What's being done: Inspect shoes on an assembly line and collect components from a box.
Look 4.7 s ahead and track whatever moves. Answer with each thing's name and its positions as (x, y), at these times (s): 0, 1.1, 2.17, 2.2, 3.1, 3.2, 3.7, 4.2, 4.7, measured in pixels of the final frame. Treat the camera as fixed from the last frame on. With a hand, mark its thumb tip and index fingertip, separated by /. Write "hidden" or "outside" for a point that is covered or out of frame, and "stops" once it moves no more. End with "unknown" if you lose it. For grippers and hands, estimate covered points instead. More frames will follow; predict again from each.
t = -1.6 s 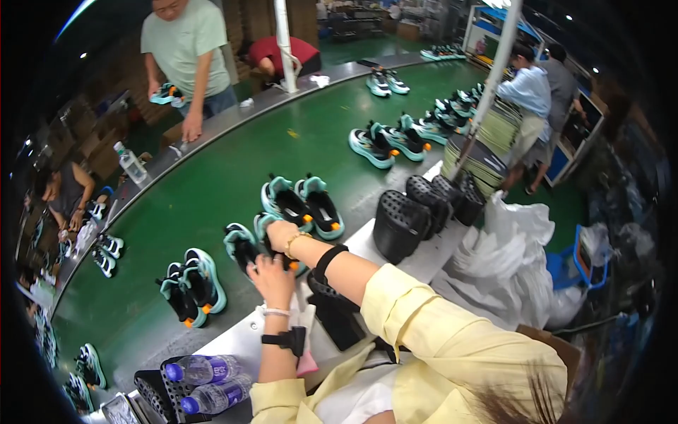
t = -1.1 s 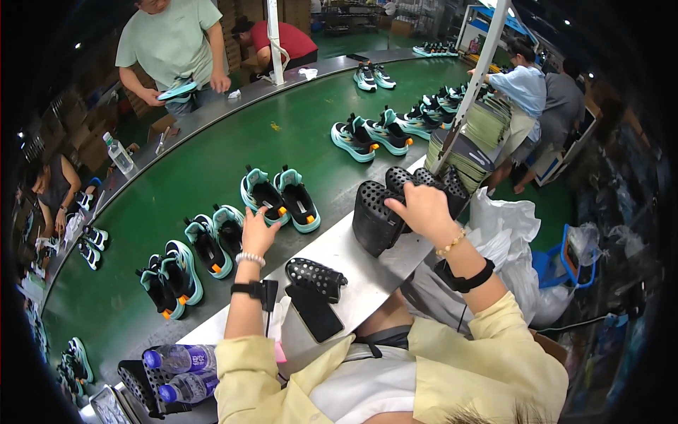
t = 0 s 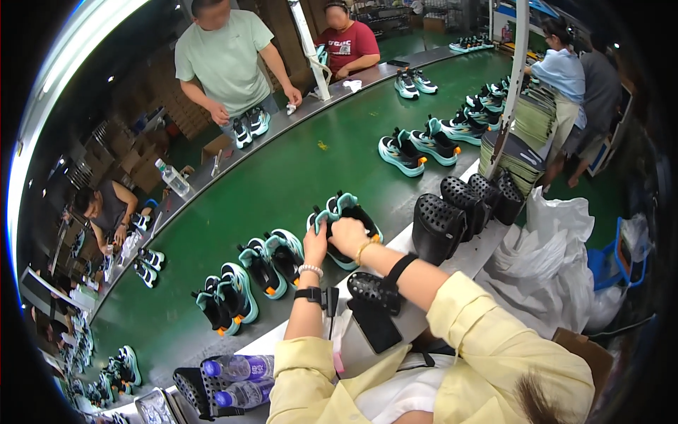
black and teal sneaker: (329, 238) (324, 238) (318, 239) (320, 235) (366, 219) hidden hidden hidden hidden
black and teal sneaker: (358, 218) (358, 218) (342, 226) (345, 223) hidden hidden hidden hidden hidden
black perforated shoe insert: (373, 291) (373, 291) (373, 291) (373, 291) (419, 258) (468, 251) hidden hidden hidden
left hand: (323, 218)/(322, 222) (322, 233)/(305, 218) (360, 252)/(352, 245) (361, 251)/(353, 245) (414, 239)/(414, 222) (463, 228)/(464, 196) (573, 377)/(558, 385) (584, 388)/(573, 395) (550, 410)/(552, 406)
right hand: (334, 237)/(340, 234) (475, 197)/(477, 187) (346, 227)/(347, 225) (346, 227)/(347, 225) (438, 284)/(446, 255) (482, 281)/(495, 248) unknown

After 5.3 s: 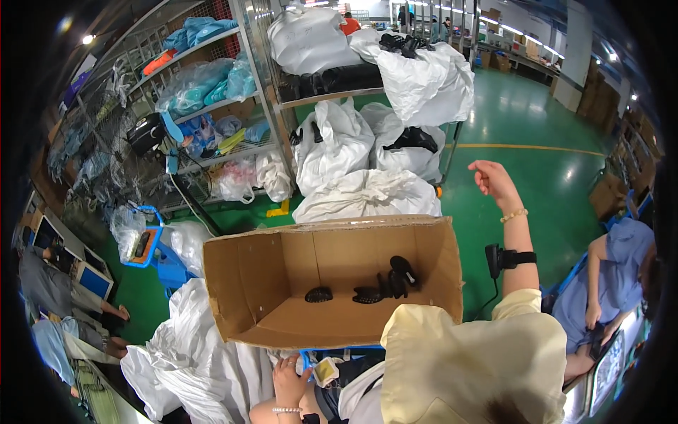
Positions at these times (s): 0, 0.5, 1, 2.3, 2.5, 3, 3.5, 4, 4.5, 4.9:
bunch of black perforated shoe inserts: (371, 293) (371, 293) (371, 293) (376, 278) (361, 287) (357, 293) (282, 303) (280, 316) (273, 366) (278, 406)
black perforated shoe insert: (319, 295) (319, 295) (319, 295) (319, 295) (319, 295) (319, 295) (319, 295) (319, 295) (319, 295) (290, 294)
left hand: (311, 370)/(297, 354) (314, 356)/(298, 337) (309, 360)/(302, 353) (315, 342)/(311, 336) (312, 351)/(306, 345) (314, 344)/(308, 337) (291, 298)/(272, 308) (276, 321)/(272, 319) (258, 352)/(264, 349) (248, 399)/(255, 394)
right hand: (478, 161)/(472, 170) (310, 286)/(314, 288) (372, 275)/(386, 263) (389, 272)/(393, 268) (374, 282)/(379, 275) (360, 287)/(363, 285) (296, 307)/(294, 310) (292, 293)/(294, 296) (321, 294)/(329, 291) (309, 287)/(312, 289)

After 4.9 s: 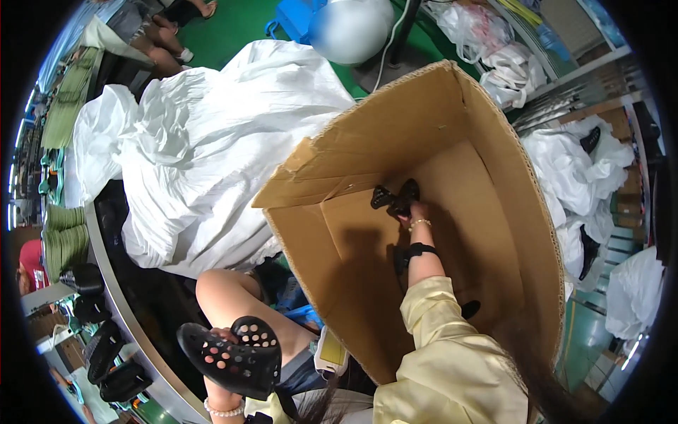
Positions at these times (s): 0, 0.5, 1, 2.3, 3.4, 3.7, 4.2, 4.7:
bunch of black perforated shoe inserts: (235, 355) (240, 361) (246, 357) (194, 398) (183, 389) (184, 376) (178, 406) (175, 404)
black perforated shoe insert: (394, 198) (396, 187) (381, 406) outside (144, 387) (147, 387) (116, 413) outside
left hand: (207, 343)/(222, 338) (217, 356)/(219, 350) (221, 373)/(228, 364) outside/(171, 411) (167, 411)/(167, 407) (164, 396)/(169, 393) (154, 423)/(156, 416) (149, 421)/(145, 411)
right hand: (409, 198)/(407, 201) (406, 183)/(405, 184) (289, 336)/(282, 317) (160, 402)/(170, 406) (101, 372)/(88, 358) (146, 363)/(143, 354) (110, 386)/(113, 382) (132, 406)/(125, 409)

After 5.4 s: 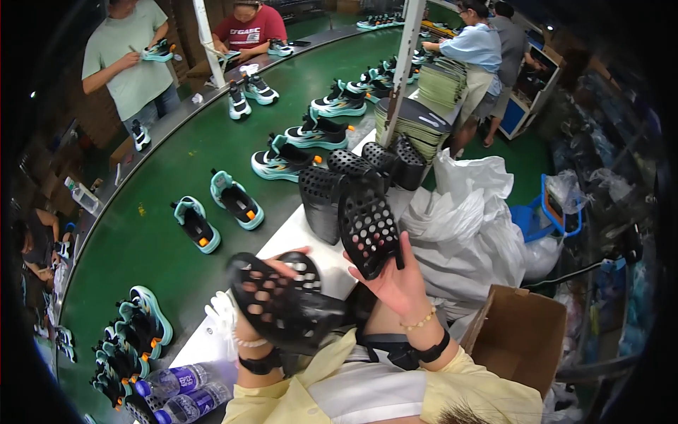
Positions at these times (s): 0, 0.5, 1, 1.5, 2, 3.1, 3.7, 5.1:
bunch of black perforated shoe inserts: (284, 302) (273, 283) (296, 269) (311, 236) (349, 222) (323, 209) (381, 172) (409, 140)
black perforated shoe insert: (370, 228) (388, 223) (354, 158) (349, 154) (349, 154) (349, 154) hidden hidden
black and teal sneaker: (197, 225) (197, 225) (197, 225) (197, 225) (197, 225) (197, 225) (186, 232) (229, 219)
black and teal sneaker: (236, 199) (236, 199) (236, 199) (236, 199) (236, 199) (236, 199) (236, 199) (261, 188)
left hand: (278, 276)/(290, 274) (256, 259)/(275, 258) (285, 248)/(291, 243) (296, 221)/(301, 224) (318, 214)/(321, 212) (277, 207)/(262, 182) (197, 219)/(183, 241) (241, 213)/(234, 219)
right hand: (409, 233)/(375, 230) (430, 234)/(383, 226) (355, 160)/(365, 147) (337, 227)/(320, 239) (380, 227)/(352, 236) (329, 228)/(329, 204) (415, 187)/(390, 175) (397, 128)/(411, 127)

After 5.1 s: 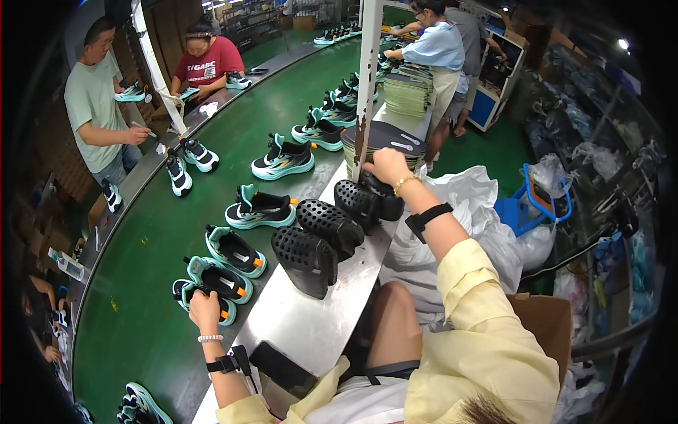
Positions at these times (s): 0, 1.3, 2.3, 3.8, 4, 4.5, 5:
black insole: hidden outside (561, 234) (408, 66) hidden hidden hidden
black and teal sneaker: (201, 302) (171, 309) (185, 305) (177, 291) (172, 302) (171, 316) (173, 329)
black and teal sneaker: (220, 280) (191, 287) (205, 282) (200, 273) (192, 282) (177, 309) (177, 309)
black perforated shoe insert: (304, 250) (304, 250) (304, 250) (304, 250) (304, 250) (275, 255) (194, 297)
left hand: (212, 293)/(207, 298) (157, 294)/(152, 286) (203, 316)/(193, 291) (212, 305)/(206, 299) (211, 306)/(202, 296) (204, 317)/(192, 309) (172, 320)/(158, 313)
right hand: (364, 169)/(380, 163) outside (565, 250)/(560, 245) (420, 89)/(424, 95) (371, 130)/(381, 134) (286, 258)/(317, 236) (204, 312)/(232, 282)

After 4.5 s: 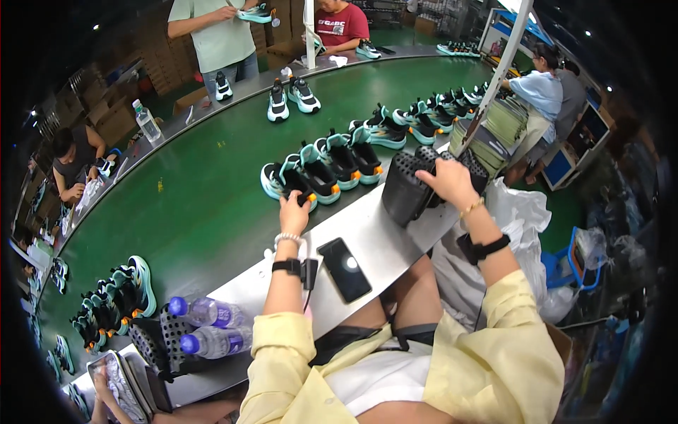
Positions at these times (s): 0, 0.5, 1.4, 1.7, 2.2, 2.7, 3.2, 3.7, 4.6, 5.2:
black and teal sneaker: (284, 187) (277, 199) (286, 201) (281, 201) (275, 205) (254, 219) stops
black and teal sneaker: (316, 175) (316, 175) (316, 175) (316, 175) (316, 175) (286, 195) (280, 191) (283, 190) (295, 204) (295, 204)
black and teal sneaker: (339, 162) (339, 162) (339, 162) (339, 162) (339, 162) (339, 162) (312, 159) (314, 170) (322, 189) (322, 189)
black perforated shoe insert: (409, 172) (358, 163) hidden hidden hidden hidden hidden hidden hidden hidden
black perforated shoe insert: (428, 158) hidden hidden hidden (436, 161) (387, 123) hidden hidden hidden hidden
left hand: (309, 202)/(299, 193) (278, 193)/(264, 183) (280, 191)/(273, 188) (294, 198)/(271, 179) (277, 209)/(260, 197) (314, 201)/(297, 192) (305, 195)/(304, 195) (308, 202)/(298, 200) (341, 352)/(342, 351) outside
right hand: (420, 174)/(442, 172) (369, 171)/(392, 165) (285, 193)/(291, 192) (329, 191)/(335, 191) (448, 169)/(452, 161) (397, 140)/(398, 126) (301, 181)/(306, 168) (297, 187)/(300, 178) (385, 333)/(377, 336) (403, 357)/(395, 359)

